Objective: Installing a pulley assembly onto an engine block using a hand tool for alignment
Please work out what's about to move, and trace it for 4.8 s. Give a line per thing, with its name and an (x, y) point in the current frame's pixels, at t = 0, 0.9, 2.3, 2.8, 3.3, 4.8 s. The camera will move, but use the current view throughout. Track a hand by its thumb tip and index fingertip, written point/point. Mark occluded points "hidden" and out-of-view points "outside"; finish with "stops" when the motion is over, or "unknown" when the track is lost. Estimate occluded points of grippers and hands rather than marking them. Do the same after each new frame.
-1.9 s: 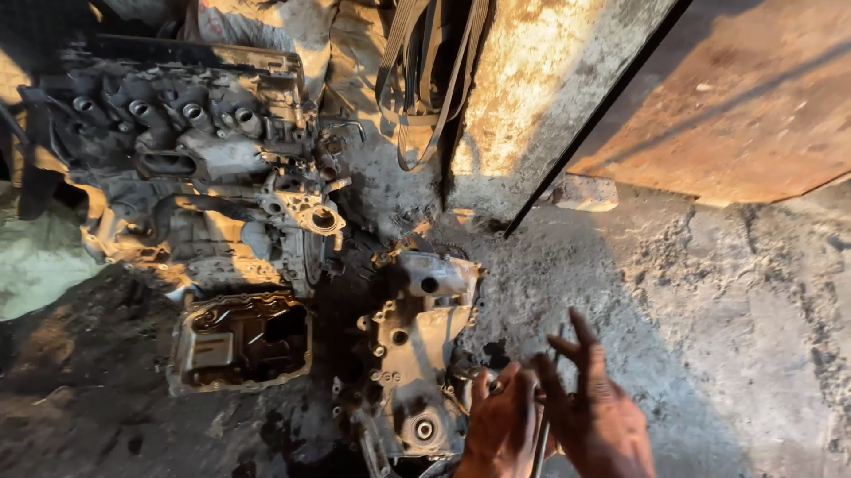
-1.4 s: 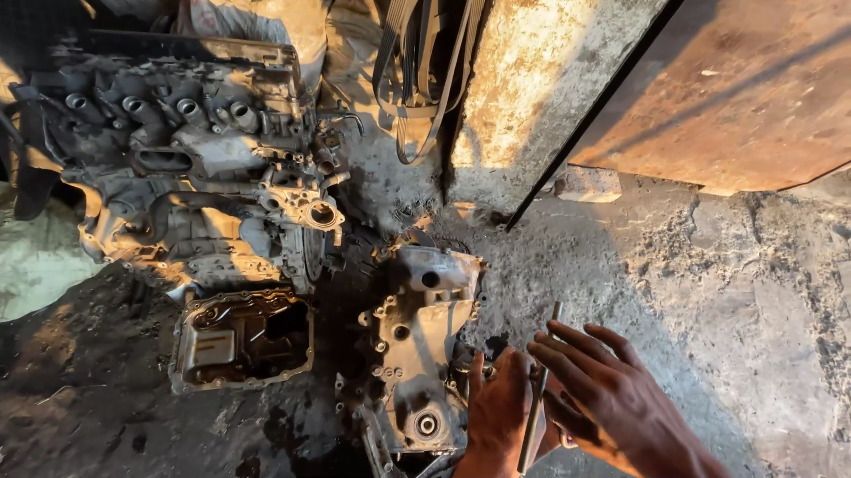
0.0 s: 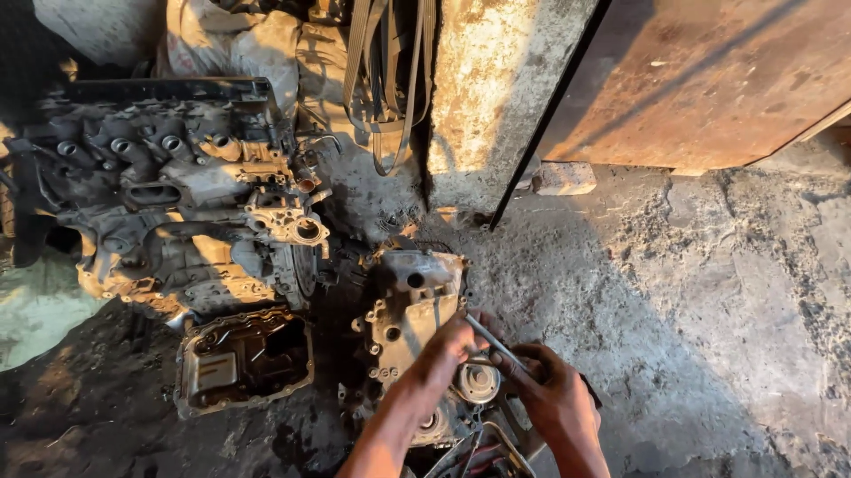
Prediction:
metal T-handle socket wrench: (497, 345) (498, 357) (500, 357) (503, 348) (508, 357) (506, 361)
left hand: (479, 333)/(501, 345) (467, 300)/(478, 303) (494, 296)/(500, 294) (498, 293)/(505, 297) (503, 297)/(508, 297) (448, 385)/(454, 359)
right hand: (495, 357)/(506, 355) (493, 361)/(477, 388) (489, 353)/(484, 372) (506, 365)/(476, 341) (498, 343)/(477, 334) (493, 369)/(498, 390)

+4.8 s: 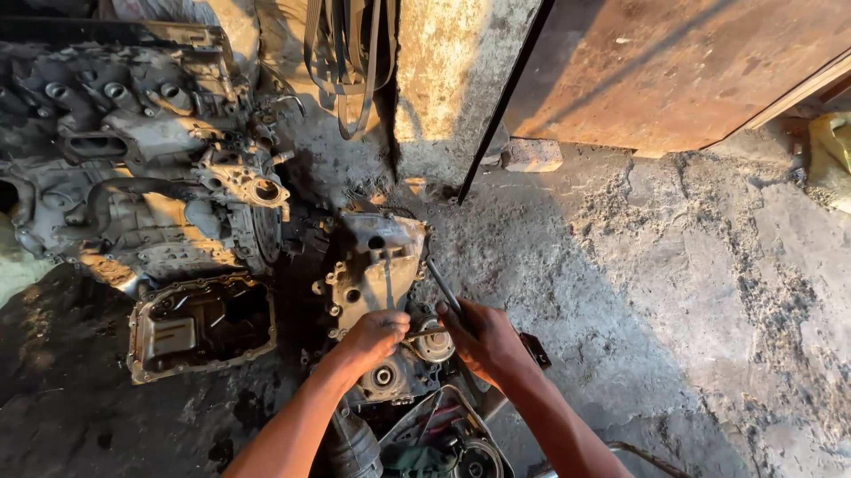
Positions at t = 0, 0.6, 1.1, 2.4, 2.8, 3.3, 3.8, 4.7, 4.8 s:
metal T-handle socket wrench: (455, 313) (449, 341) (469, 341) (465, 336) (470, 338) (454, 341) (451, 357) (467, 351) (461, 351)
left hand: (399, 337)/(408, 315) (456, 347)/(448, 323) (421, 328)/(431, 325) (468, 353)/(449, 310) (454, 341)/(460, 329) (456, 340)/(459, 333) (458, 351)/(459, 334) (449, 342)/(452, 339) (421, 332)/(427, 339)
right hand: (439, 317)/(443, 338) (478, 355)/(474, 328) (410, 385)/(425, 329) (428, 320)/(438, 279) (424, 399)/(447, 361) (458, 317)/(474, 300) (385, 347)/(402, 304) (419, 397)/(437, 341) (411, 389)/(411, 324)

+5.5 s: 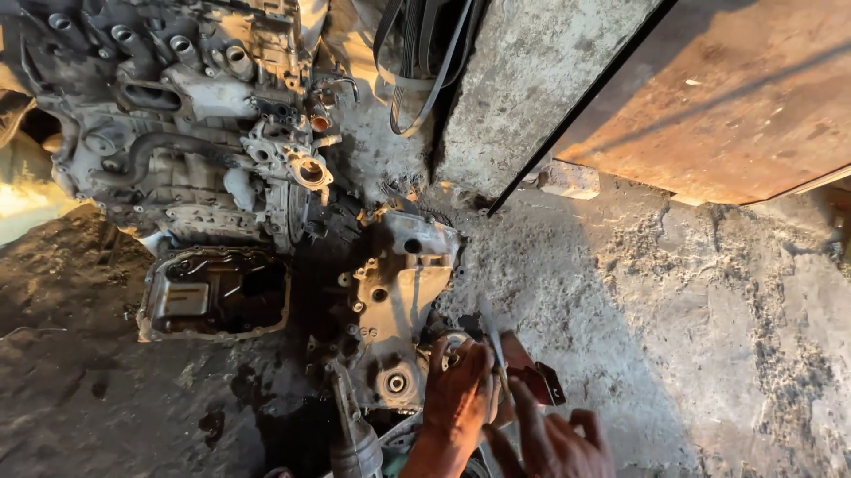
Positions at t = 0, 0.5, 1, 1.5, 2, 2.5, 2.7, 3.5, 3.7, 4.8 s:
metal T-handle socket wrench: (501, 365) (503, 372) (487, 376) (495, 380) (503, 382) (488, 376) (486, 376) (482, 372) (480, 371) (478, 359)
left hand: (493, 409)/(499, 340) (484, 371)/(488, 375) (500, 378)/(490, 364) (474, 352)/(476, 339) (422, 294)/(443, 338) (410, 306)/(437, 344) (416, 302)/(439, 339) (439, 292)/(446, 326) (440, 289)/(446, 325) (445, 287)/(471, 314)
right hand: (485, 431)/(509, 375) (431, 429)/(448, 389) (483, 394)/(497, 365) (508, 386)/(516, 396) (493, 387)/(524, 405) (481, 391)/(465, 375) (478, 395)/(459, 387) (481, 395)/(485, 400) (476, 392)/(473, 404) (482, 387)/(481, 373)

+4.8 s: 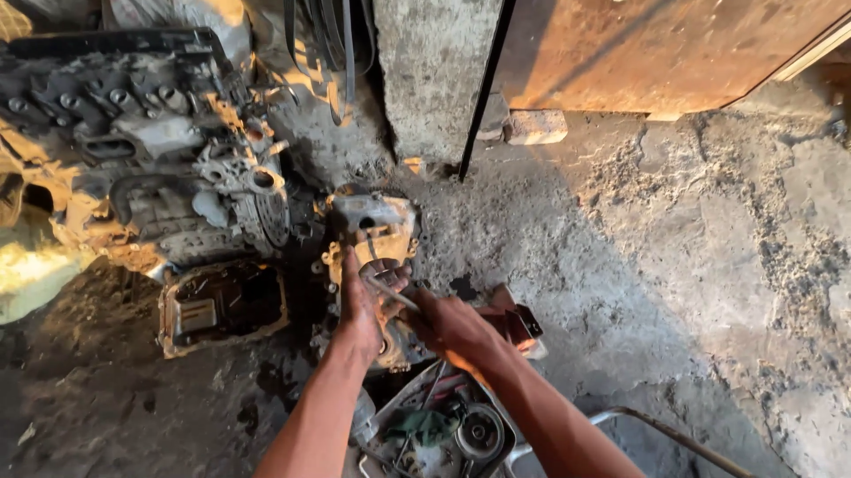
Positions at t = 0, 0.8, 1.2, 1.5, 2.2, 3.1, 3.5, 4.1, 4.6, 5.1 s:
metal T-handle socket wrench: (404, 301) (504, 285) (500, 289) (495, 307) (512, 323) (516, 319) (525, 330) (528, 315) (507, 304) (513, 306)
left hand: (353, 246)/(393, 265) (497, 315)/(499, 289) (500, 309)/(498, 288) (502, 319)/(505, 306) (501, 323)/(507, 304) (507, 320)/(503, 293) (520, 319)/(518, 305) (512, 307)/(519, 317) (520, 325)/(511, 301) (501, 315)/(495, 282)
right hand: (413, 324)/(416, 314) (502, 296)/(511, 302) (506, 306)/(510, 304) (501, 316)/(502, 300) (482, 404)/(474, 365) (496, 388)/(488, 355) (497, 308)/(498, 269) (496, 362)/(527, 329) (472, 297)/(480, 265) (530, 365)/(545, 344)

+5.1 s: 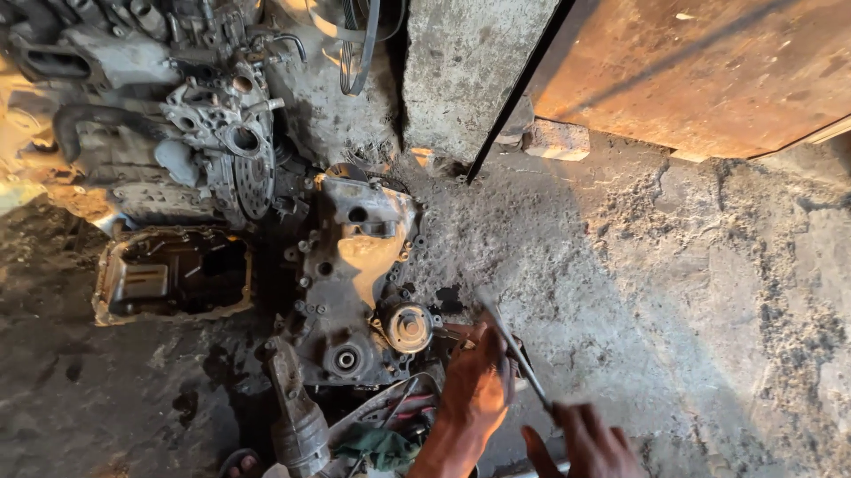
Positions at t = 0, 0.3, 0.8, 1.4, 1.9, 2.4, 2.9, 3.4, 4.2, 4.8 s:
metal T-handle socket wrench: (515, 353) (521, 369) (513, 367) (510, 378) (518, 354) (520, 374) (512, 362) (515, 355) (521, 379) (512, 373)
left hand: (498, 360)/(499, 320) (505, 364)/(508, 354) (510, 376)/(508, 353) (498, 361)/(513, 349) (510, 359)/(508, 338) (514, 387)/(520, 347) (516, 375)/(518, 353) (499, 369)/(510, 326) (548, 346)/(531, 293) (506, 390)/(506, 400)
right hand: (525, 431)/(546, 405) (490, 428)/(523, 444) (556, 318)/(562, 340) (475, 393)/(494, 377) (539, 400)/(554, 383) (505, 354)/(510, 348) (523, 415)/(547, 393) (515, 366)/(507, 394) (512, 357)/(496, 394) (514, 376)/(536, 332)

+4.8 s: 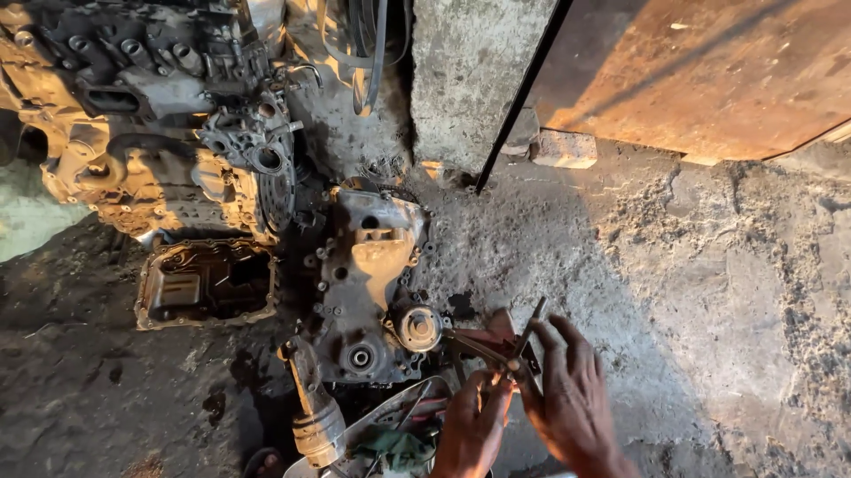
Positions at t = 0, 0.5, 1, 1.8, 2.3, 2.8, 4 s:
metal T-handle socket wrench: (515, 361) (507, 359) (512, 365) (508, 366) (503, 365) (502, 363) (501, 372)
left hand: (509, 377)/(511, 387) (516, 369)/(500, 377) (539, 384)/(494, 383) (502, 387)/(480, 385) (502, 397)/(474, 373) (495, 391)/(472, 384) (500, 412)/(477, 387)
right hand: (516, 363)/(536, 323) (506, 356)/(504, 327) (514, 327)/(523, 340) (488, 376)/(522, 336) (493, 367)/(518, 333) (514, 329)/(521, 340) (509, 354)/(510, 348)

